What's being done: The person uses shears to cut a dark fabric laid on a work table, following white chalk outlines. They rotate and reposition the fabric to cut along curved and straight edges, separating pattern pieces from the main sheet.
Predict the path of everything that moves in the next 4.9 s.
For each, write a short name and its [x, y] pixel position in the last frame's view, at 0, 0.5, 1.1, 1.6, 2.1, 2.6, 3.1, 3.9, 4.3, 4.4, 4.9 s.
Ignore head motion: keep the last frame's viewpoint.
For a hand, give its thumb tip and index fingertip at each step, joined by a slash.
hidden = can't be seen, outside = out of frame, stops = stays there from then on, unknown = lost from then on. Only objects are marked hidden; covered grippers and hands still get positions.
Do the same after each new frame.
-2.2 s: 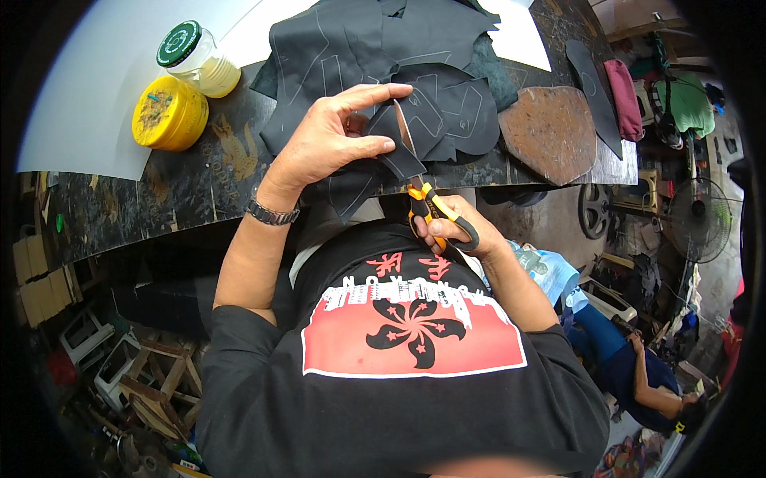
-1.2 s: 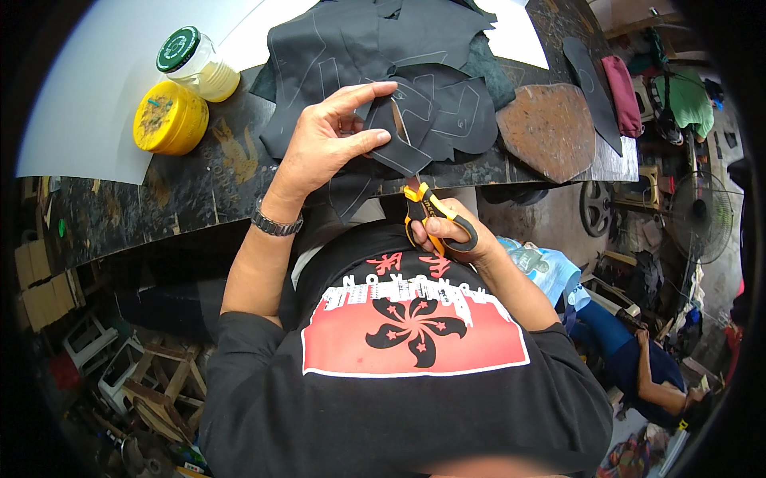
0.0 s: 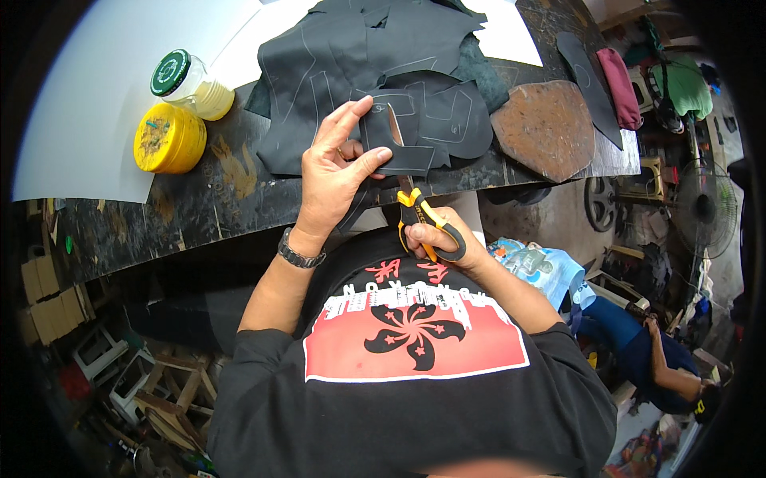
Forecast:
U-shaped dark fabric piece: [388, 146] [388, 144] [393, 147] [396, 149] [392, 157] [392, 169] [394, 155] [395, 141] stops
left hand: [388, 155]/[371, 101] [379, 146]/[366, 105] [382, 151]/[372, 110] [377, 145]/[372, 109] [373, 133]/[366, 92] [374, 160]/[396, 110] [381, 148]/[387, 95] [387, 147]/[374, 96] [392, 148]/[380, 105] [392, 148]/[378, 103] [392, 147]/[375, 100]
right hand: [409, 228]/[413, 242] [406, 226]/[409, 239] [404, 223]/[408, 234] [406, 219]/[410, 230] [410, 226]/[417, 236] [417, 226]/[418, 235] [421, 218]/[419, 237] [417, 220]/[413, 237] [411, 218]/[411, 233] [411, 218]/[411, 233] [401, 220]/[406, 231]

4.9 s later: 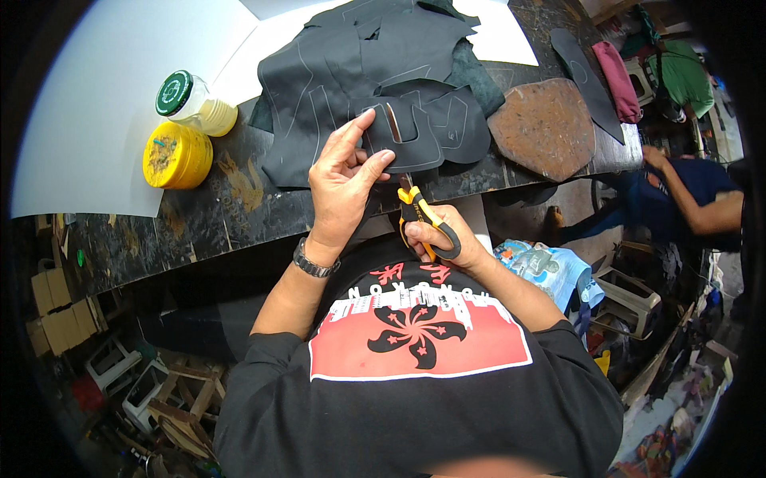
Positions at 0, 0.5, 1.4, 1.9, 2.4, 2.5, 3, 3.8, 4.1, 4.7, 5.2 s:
shears with yellow and black handles: [409, 194] [410, 192] [411, 189] [418, 174] [417, 172] [417, 170] [433, 166] [428, 194] stops
U-shaped dark fabric piece: [396, 147] [394, 146] [393, 150] [398, 145] [395, 144] [395, 142] [397, 140] [380, 161] [380, 161] [374, 149] [377, 153]
left hand: [391, 156]/[372, 111] [392, 156]/[373, 111] [396, 161]/[379, 117] [402, 155]/[386, 108] [400, 153]/[384, 105] [400, 151]/[383, 105] [382, 132]/[382, 112] [367, 157]/[385, 142] [372, 158]/[386, 142] [387, 132]/[381, 100] [391, 139]/[388, 104]
right hand: [404, 227]/[410, 237] [402, 225]/[409, 235] [404, 219]/[410, 230] [411, 201]/[420, 215] [410, 202]/[426, 218] [408, 201]/[426, 216] [424, 194]/[429, 204] [430, 230]/[439, 236] [431, 229]/[436, 239] [428, 224]/[429, 233] [425, 225]/[427, 235]

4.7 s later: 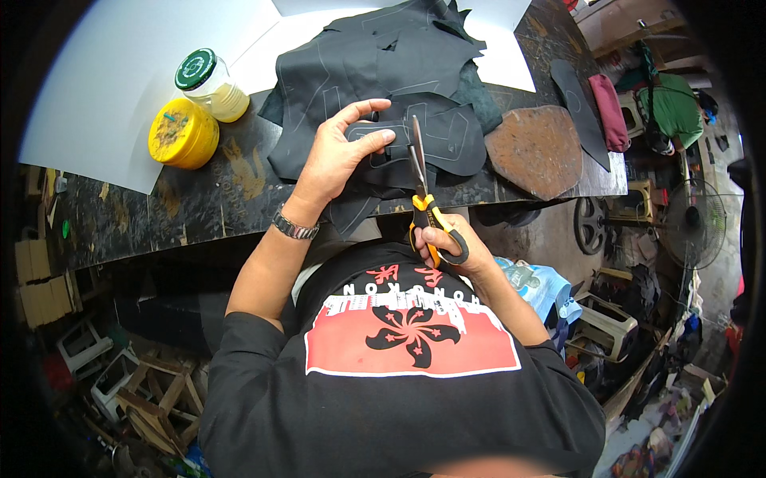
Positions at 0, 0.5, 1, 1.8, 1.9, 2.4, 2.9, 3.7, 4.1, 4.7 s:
left hand: [393, 138]/[390, 108] [396, 145]/[396, 112] [395, 145]/[402, 106] [407, 140]/[405, 111] [407, 140]/[404, 111] [406, 141]/[402, 107] [406, 140]/[402, 107] [408, 137]/[406, 109] [404, 143]/[404, 113] [384, 164]/[388, 121]
right hand: [421, 229]/[420, 239] [418, 230]/[418, 241] [429, 223]/[425, 240] [417, 231]/[417, 240] [415, 231]/[415, 239] [414, 233]/[416, 242] [418, 232]/[417, 242] [421, 225]/[421, 242] [416, 225]/[417, 241] [421, 211]/[417, 236]

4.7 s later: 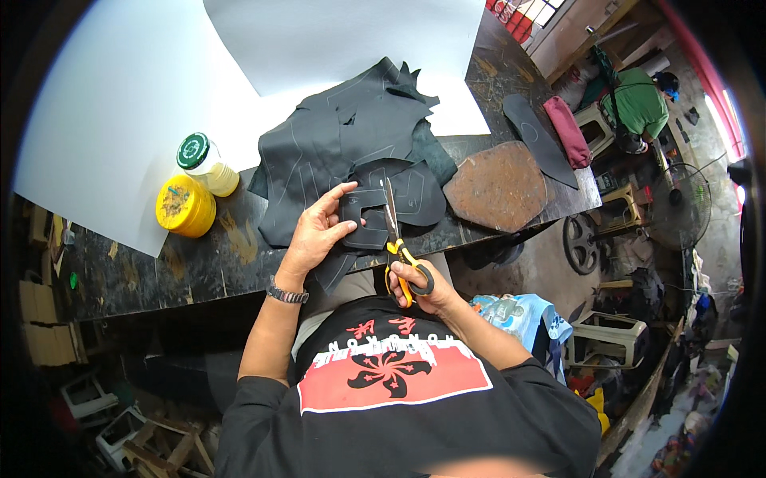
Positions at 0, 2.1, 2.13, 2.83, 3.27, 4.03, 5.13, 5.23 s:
shears with yellow and black handles: [395, 245] [393, 260] [393, 260] [394, 256] [395, 255] [397, 256] [479, 168] [503, 153]
U-shaped dark fabric piece: [359, 217] [357, 234] [357, 234] [359, 232] [360, 232] [363, 228] [319, 212] [318, 217]
left hand: [356, 225]/[356, 186] [365, 216]/[363, 205] [365, 216]/[363, 205] [366, 212]/[365, 201] [367, 211]/[366, 198] [369, 210]/[368, 198] [316, 185]/[312, 163] [311, 199]/[305, 170]
right hand: [394, 262]/[395, 285] [387, 287]/[393, 292] [387, 287]/[393, 292] [387, 281]/[394, 289] [390, 283]/[395, 289] [388, 285]/[396, 290] [454, 192]/[456, 192] [477, 168]/[480, 168]

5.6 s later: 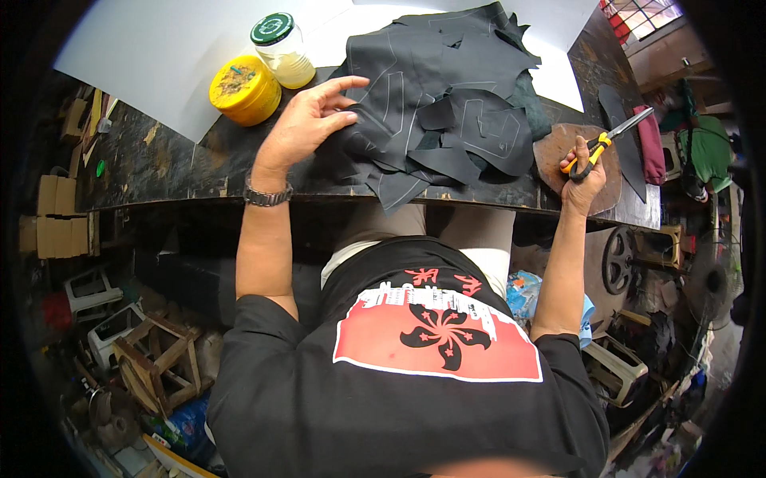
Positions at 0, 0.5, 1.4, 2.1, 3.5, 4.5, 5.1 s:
shears with yellow and black handles: [602, 140] [599, 136] [562, 111] [566, 113] [521, 186] [478, 221] [473, 236]
rounded dark fabric piece with chalk outline: [488, 128] [488, 128] [488, 128] [488, 128] [490, 128] [450, 133] [443, 150]
left hand: [354, 119]/[364, 86] [409, 170]/[409, 127] [407, 165]/[403, 126] [445, 166]/[451, 149] [477, 145]/[490, 100] [452, 147]/[455, 126] [435, 173]/[461, 132]
right hand: [579, 140]/[580, 143] [574, 139]/[575, 143] [544, 131]/[558, 148] [549, 138]/[558, 148] [497, 211]/[494, 213] [468, 250]/[464, 251] [471, 270]/[472, 267]

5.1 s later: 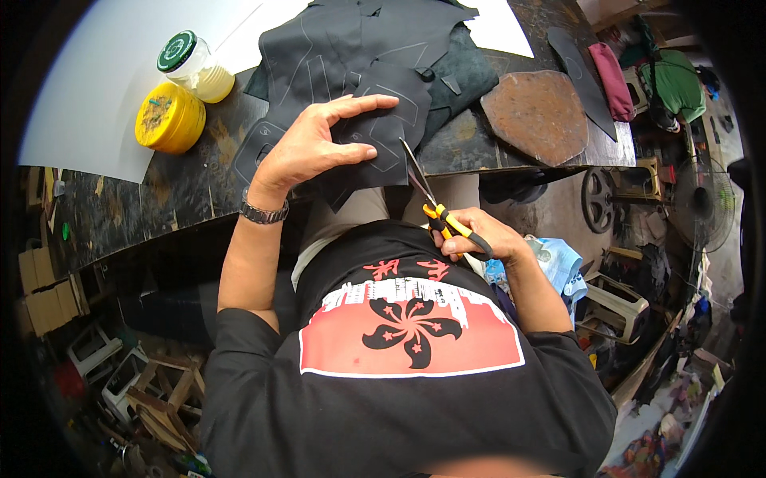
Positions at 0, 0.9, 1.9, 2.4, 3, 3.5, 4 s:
rounded dark fabric piece with chalk outline: [378, 129] [383, 145] [378, 146] [382, 148] [382, 148] [383, 154] [382, 157]
left hand: [374, 155]/[394, 104] [379, 166]/[405, 116] [379, 167]/[402, 114] [382, 174]/[407, 111] [379, 174]/[404, 111] [383, 178]/[407, 115] [379, 180]/[405, 119]

